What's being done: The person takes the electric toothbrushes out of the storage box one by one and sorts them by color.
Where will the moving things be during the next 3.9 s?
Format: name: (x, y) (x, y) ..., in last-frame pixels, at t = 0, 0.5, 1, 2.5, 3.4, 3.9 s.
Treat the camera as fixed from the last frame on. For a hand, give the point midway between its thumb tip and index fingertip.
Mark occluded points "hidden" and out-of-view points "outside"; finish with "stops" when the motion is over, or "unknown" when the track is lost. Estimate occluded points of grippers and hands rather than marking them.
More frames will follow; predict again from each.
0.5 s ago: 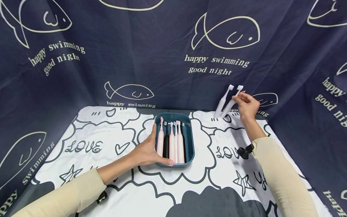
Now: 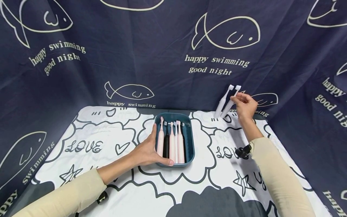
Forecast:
right hand: (237, 95) (236, 96) (236, 96) (233, 105) (223, 111) (214, 114)

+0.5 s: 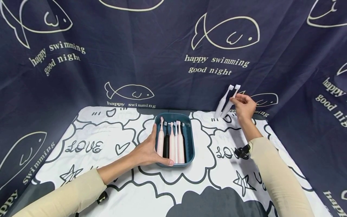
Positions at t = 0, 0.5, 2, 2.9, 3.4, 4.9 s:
right hand: (236, 96) (236, 96) (233, 105) (222, 111) (213, 114) (195, 116)

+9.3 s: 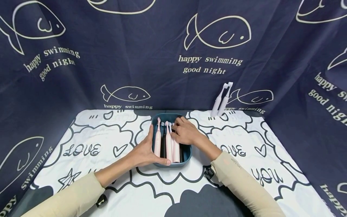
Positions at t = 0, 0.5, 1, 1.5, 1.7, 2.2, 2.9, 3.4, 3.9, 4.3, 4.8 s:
white electric toothbrush: (173, 145) (173, 145) (172, 145) (171, 145) (172, 146) (171, 145) (170, 143) (171, 140) (172, 139) stops
right hand: (176, 131) (174, 135) (174, 135) (172, 136) (173, 136) (172, 137) (170, 133) (172, 129) (174, 127) (177, 128) (180, 128)

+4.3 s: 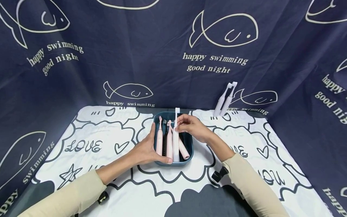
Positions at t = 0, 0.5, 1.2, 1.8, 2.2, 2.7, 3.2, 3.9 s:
white electric toothbrush: (176, 137) (177, 136) (178, 131) (184, 121) (188, 119) (193, 116) (200, 113) (212, 109)
right hand: (179, 127) (183, 127) (184, 123) (191, 113) (195, 111) (200, 108) (208, 106) (220, 102)

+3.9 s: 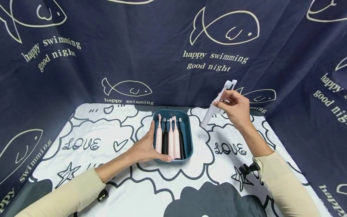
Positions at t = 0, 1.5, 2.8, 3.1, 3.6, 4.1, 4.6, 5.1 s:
white electric toothbrush: (213, 108) (224, 108) (226, 105) stops
right hand: (221, 100) (232, 100) (233, 99) (232, 99) (233, 101) (233, 107) (227, 112) (215, 115)

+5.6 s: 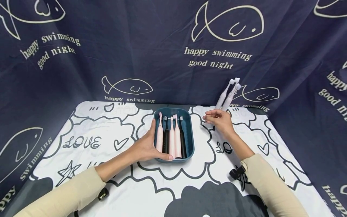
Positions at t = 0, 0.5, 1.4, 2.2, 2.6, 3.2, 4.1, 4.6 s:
right hand: (209, 115) (202, 116) (190, 119) (180, 124) (176, 126) (175, 128) (176, 128) (177, 130)

